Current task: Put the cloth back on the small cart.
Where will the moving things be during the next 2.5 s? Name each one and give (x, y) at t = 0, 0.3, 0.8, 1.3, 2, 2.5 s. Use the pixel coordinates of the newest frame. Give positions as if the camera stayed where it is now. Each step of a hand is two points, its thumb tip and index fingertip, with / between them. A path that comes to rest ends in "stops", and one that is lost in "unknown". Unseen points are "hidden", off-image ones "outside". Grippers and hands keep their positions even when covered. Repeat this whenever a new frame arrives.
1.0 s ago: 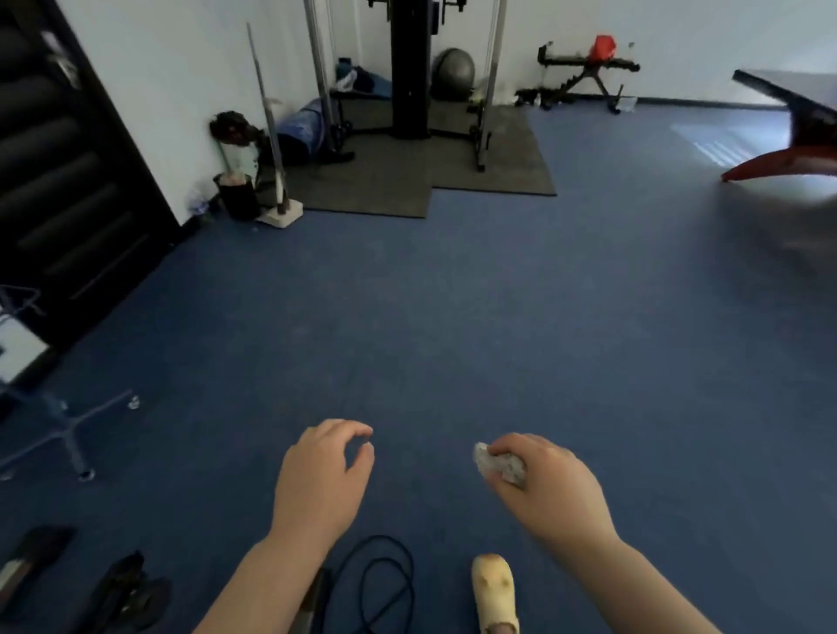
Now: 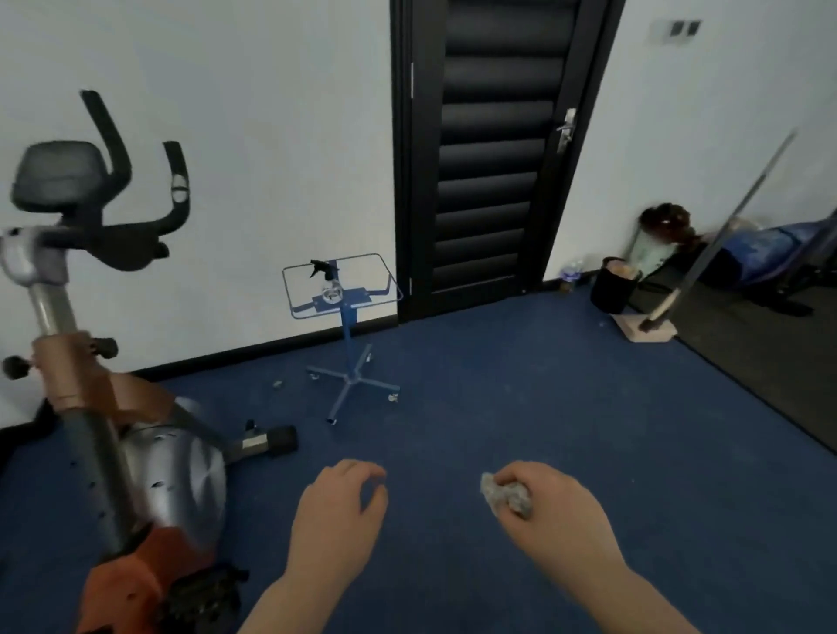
grey cloth: (505, 495) (468, 382) (437, 265) (374, 238) (346, 276) (347, 278)
left hand: (383, 477)/(389, 465) (376, 383)/(379, 374) (366, 275)/(365, 273) (327, 255)/(328, 255) (319, 278)/(320, 279) (312, 273)/(314, 272)
right hand: (498, 499)/(496, 491) (454, 378)/(463, 387) (429, 263)/(431, 269) (367, 234)/(371, 242) (344, 278)/(345, 274) (348, 288)/(348, 275)

